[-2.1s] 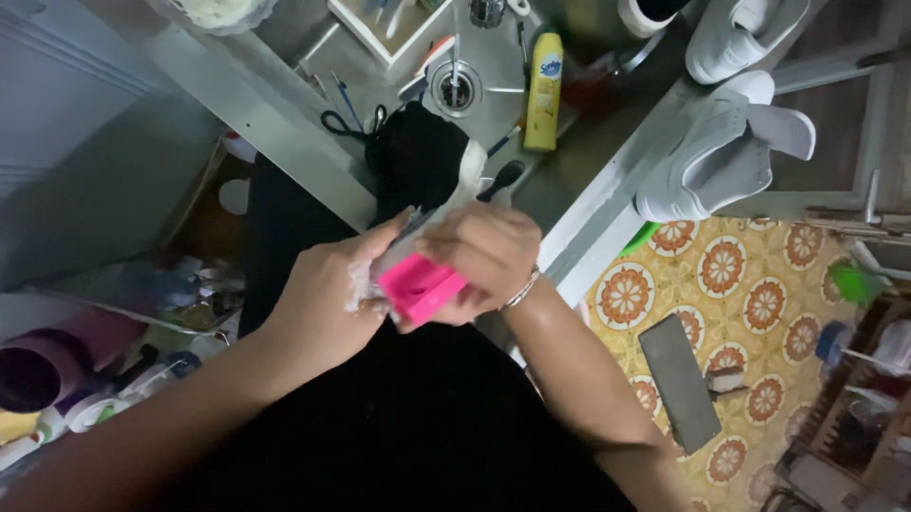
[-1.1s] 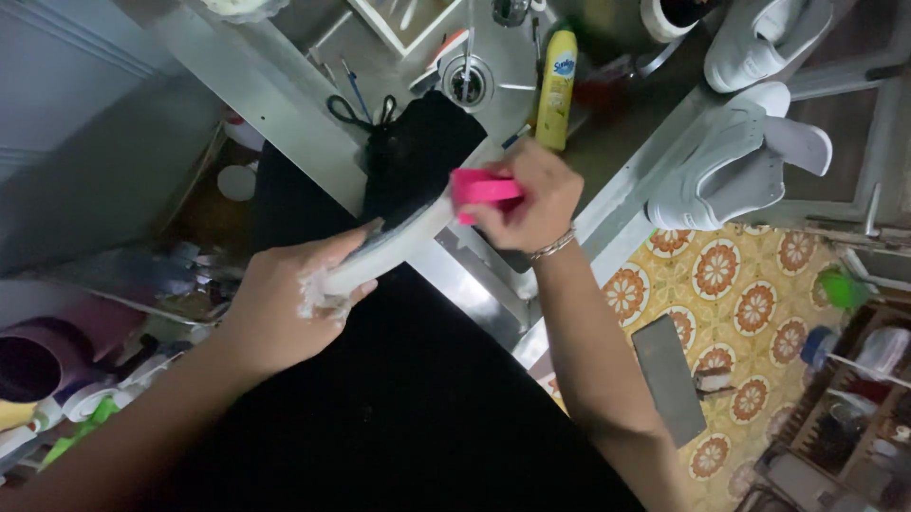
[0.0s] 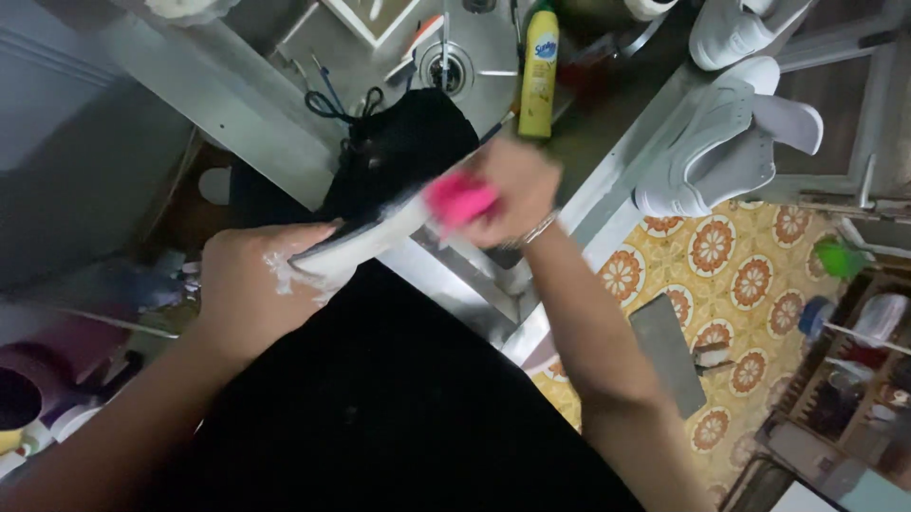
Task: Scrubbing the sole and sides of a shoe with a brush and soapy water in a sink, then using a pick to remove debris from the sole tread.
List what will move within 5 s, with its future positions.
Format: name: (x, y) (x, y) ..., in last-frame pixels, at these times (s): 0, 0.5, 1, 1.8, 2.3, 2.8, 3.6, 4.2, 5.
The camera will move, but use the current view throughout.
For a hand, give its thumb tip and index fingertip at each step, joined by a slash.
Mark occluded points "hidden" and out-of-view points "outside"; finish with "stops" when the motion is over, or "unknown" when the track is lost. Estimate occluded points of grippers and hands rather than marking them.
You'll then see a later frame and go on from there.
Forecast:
black sneaker with white sole: (396, 185) (394, 178) (396, 168) (405, 170) (403, 182) (408, 184) (404, 184) (406, 182) (349, 164)
pink scrub brush: (460, 201) (497, 151) (395, 244) (391, 265) (483, 173) (518, 155) (513, 163) (457, 206) (515, 169)
left hand: (342, 270)/(336, 223) (341, 269)/(331, 224) (358, 265)/(345, 228) (353, 272)/(356, 226) (347, 277)/(344, 229) (345, 275)/(344, 226) (342, 276)/(342, 225) (343, 269)/(341, 228) (237, 230)/(277, 146)
right hand: (440, 195)/(478, 175) (464, 164)/(499, 153) (387, 250)/(415, 214) (395, 249)/(422, 213) (460, 183)/(492, 171) (486, 163)/(513, 148) (480, 176)/(520, 162) (452, 190)/(490, 184) (501, 167)/(536, 148)

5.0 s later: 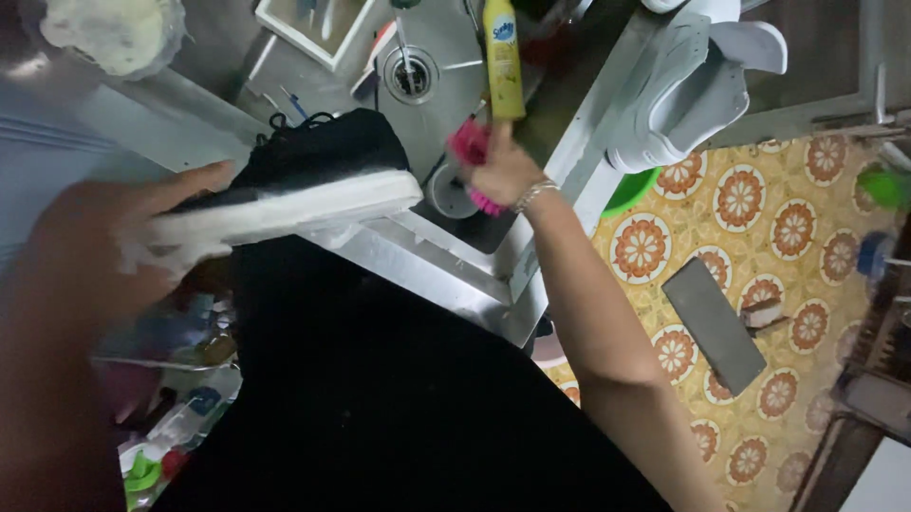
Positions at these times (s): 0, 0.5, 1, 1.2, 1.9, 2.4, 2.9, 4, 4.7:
black sneaker with white sole: (292, 182) (283, 181) (270, 186) (260, 178) (273, 178) (267, 189) (273, 186) (390, 190) (386, 195)
pink scrub brush: (471, 154) (453, 164) (511, 171) (484, 180) (496, 97) (447, 185) (484, 170) (538, 224) (549, 231)
black long-handled brush: hidden hidden (470, 177) (464, 179) (469, 112) (499, 118) stops
left hand: (193, 266)/(217, 178) (269, 263)/(306, 183) (361, 220)/(350, 169) (357, 219)/(355, 170) (372, 223)/(375, 136) (372, 238)/(394, 133) (369, 236)/(381, 164) (468, 239)/(495, 169) (475, 251)/(505, 178)
right hand: (455, 155)/(490, 129) (449, 178)/(471, 165) (497, 196)/(512, 165) (476, 200)/(493, 175) (485, 113)/(516, 98) (445, 188)/(461, 181) (475, 193)/(493, 168) (522, 222)/(550, 208) (514, 236)/(546, 207)

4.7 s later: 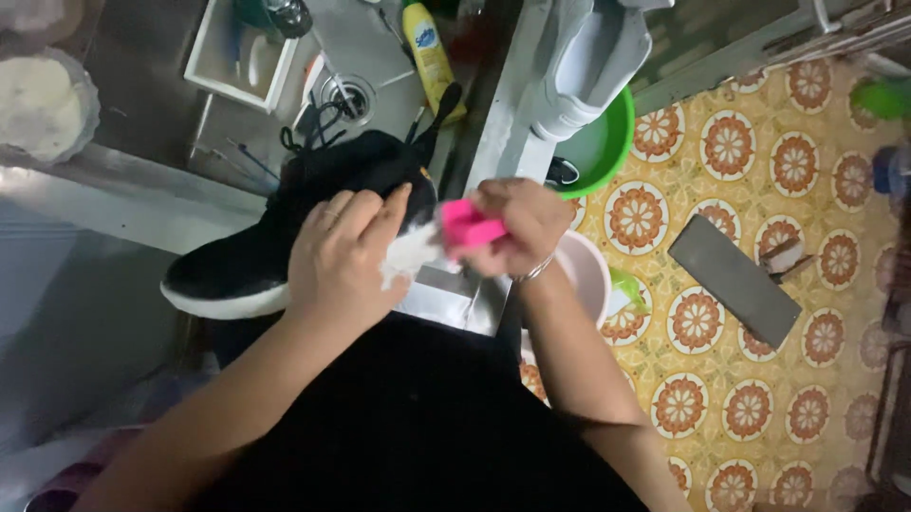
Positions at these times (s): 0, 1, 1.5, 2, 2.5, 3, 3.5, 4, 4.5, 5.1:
black sneaker with white sole: (296, 228) (278, 231) (277, 233) (278, 239) (281, 231) (292, 223) (357, 184) (342, 181) (341, 187) (341, 179)
pink scrub brush: (470, 228) (420, 280) (431, 269) (460, 236) (435, 263) (413, 282) (483, 247) (425, 271) (460, 241) (460, 233)
left hand: (404, 261)/(411, 186) (394, 256)/(396, 197) (387, 271)/(395, 200) (381, 280)/(386, 205) (383, 283)/(387, 204) (396, 281)/(385, 202) (380, 269)/(361, 190) (395, 249)/(387, 196) (395, 272)/(390, 203) (386, 248)/(379, 199)
right hand: (436, 240)/(461, 206) (422, 266)/(442, 232) (419, 267)/(439, 232) (423, 266)/(454, 222) (419, 259)/(442, 216) (423, 258)/(437, 225) (468, 253)/(499, 204) (439, 249)/(450, 225) (428, 256)/(451, 220) (435, 241)/(456, 211)

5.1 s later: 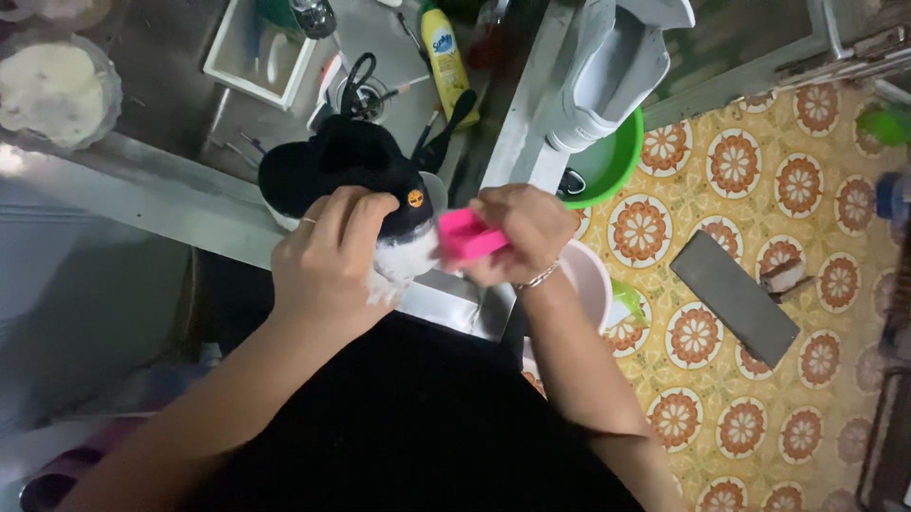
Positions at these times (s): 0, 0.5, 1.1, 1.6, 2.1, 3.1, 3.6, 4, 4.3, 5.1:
black sneaker with white sole: (353, 178) (348, 178) (353, 180) (357, 199) (355, 207) (332, 206) (320, 216) (309, 202) (286, 206) (282, 223)
pink scrub brush: (468, 236) (462, 247) (468, 251) (480, 261) (447, 240) (380, 296) (416, 257) (366, 318) (342, 316) (347, 252)
left hand: (395, 248)/(390, 199) (405, 249)/(394, 201) (402, 258)/(398, 202) (374, 263)/(327, 204) (387, 287)/(379, 193) (373, 298)/(347, 209) (368, 299)/(346, 213) (354, 302)/(321, 208) (328, 308)/(290, 237) (312, 309)/(265, 267)
right hand: (444, 243)/(465, 214) (435, 253)/(463, 218) (435, 268)/(463, 231) (446, 259)/(478, 227) (422, 259)/(449, 224) (375, 296)/(389, 255) (385, 285)/(401, 243) (388, 306)/(370, 266) (351, 307)/(349, 263) (324, 280)/(334, 242)

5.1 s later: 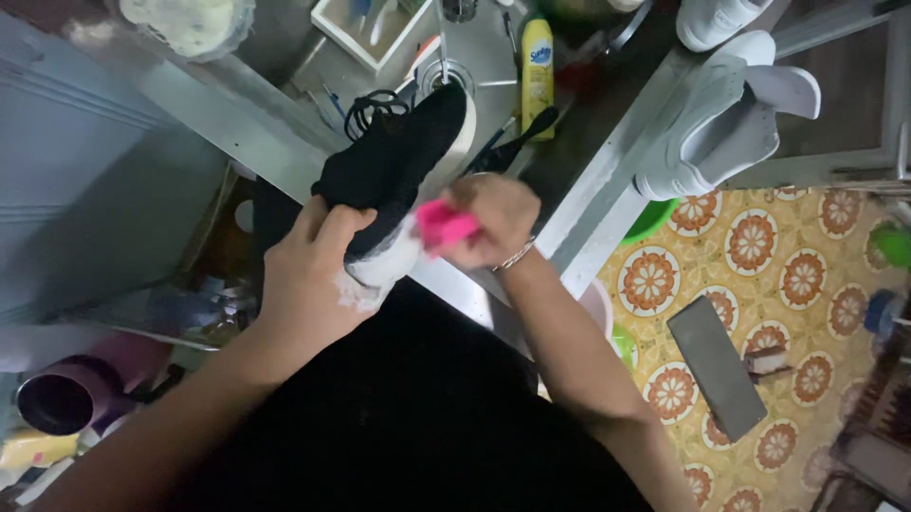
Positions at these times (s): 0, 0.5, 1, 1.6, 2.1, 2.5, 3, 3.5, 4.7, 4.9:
black sneaker with white sole: (396, 178) (400, 172) (343, 219) (327, 224) (313, 223) (292, 222) (325, 207) (372, 215) (384, 216) (383, 214)
pink scrub brush: (446, 225) (402, 276) (534, 165) (485, 185) (363, 39) outside (486, 105) (472, 227) (436, 253) (464, 224)
left hand: (394, 269)/(368, 215) (396, 269)/(368, 212) (332, 298)/(277, 234) (300, 312)/(259, 238) (295, 312)/(262, 239) (284, 304)/(250, 239) (293, 294)/(266, 224) (355, 301)/(323, 231) (368, 304)/(342, 241) (373, 296)/(340, 239)
right hand: (414, 245)/(438, 211) (409, 269)/(424, 228) (519, 160)/(542, 146) (471, 196)/(492, 192) (351, 75)/(367, 24) (239, 26)/outside (456, 130)/(478, 82) (452, 239)/(477, 212) (427, 269)/(442, 235) (439, 262)/(449, 223)

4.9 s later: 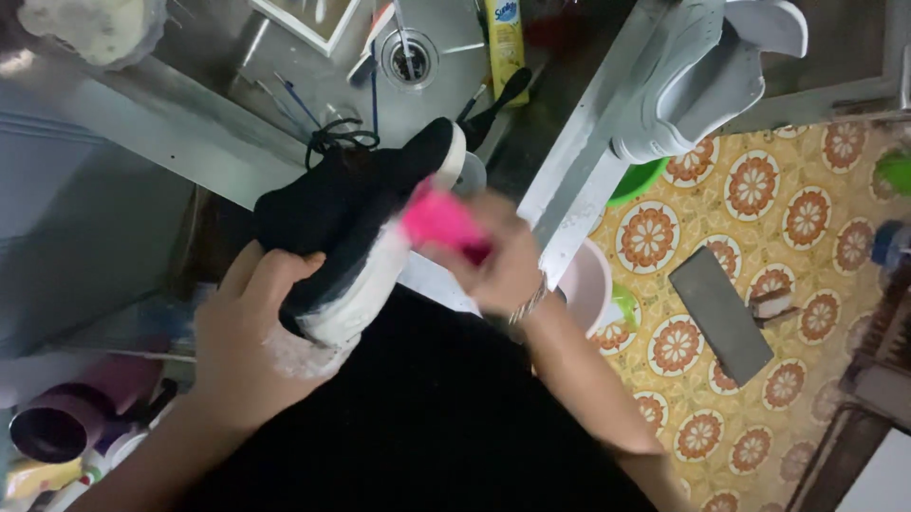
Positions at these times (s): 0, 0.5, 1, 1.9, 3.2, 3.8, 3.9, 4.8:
black sneaker with white sole: (353, 228) (351, 225) (357, 225) (374, 215) (310, 276) (316, 270) (321, 273) (314, 263)
pink scrub brush: (444, 223) (449, 220) (449, 233) (444, 242) (462, 232) (481, 214) (490, 208) (477, 201)
left hand: (355, 315)/(310, 261) (355, 308)/(302, 260) (355, 310)/(307, 257) (354, 314)/(329, 262) (291, 365)/(256, 284) (294, 372)/(257, 286) (285, 364)/(254, 287) (277, 355)/(247, 272)
right hand: (423, 266)/(429, 224) (414, 259)/(425, 230) (426, 260)/(439, 230) (413, 286)/(421, 253) (446, 252)/(458, 225) (462, 240)/(471, 220) (461, 240)/(469, 218) (452, 236)/(458, 211)

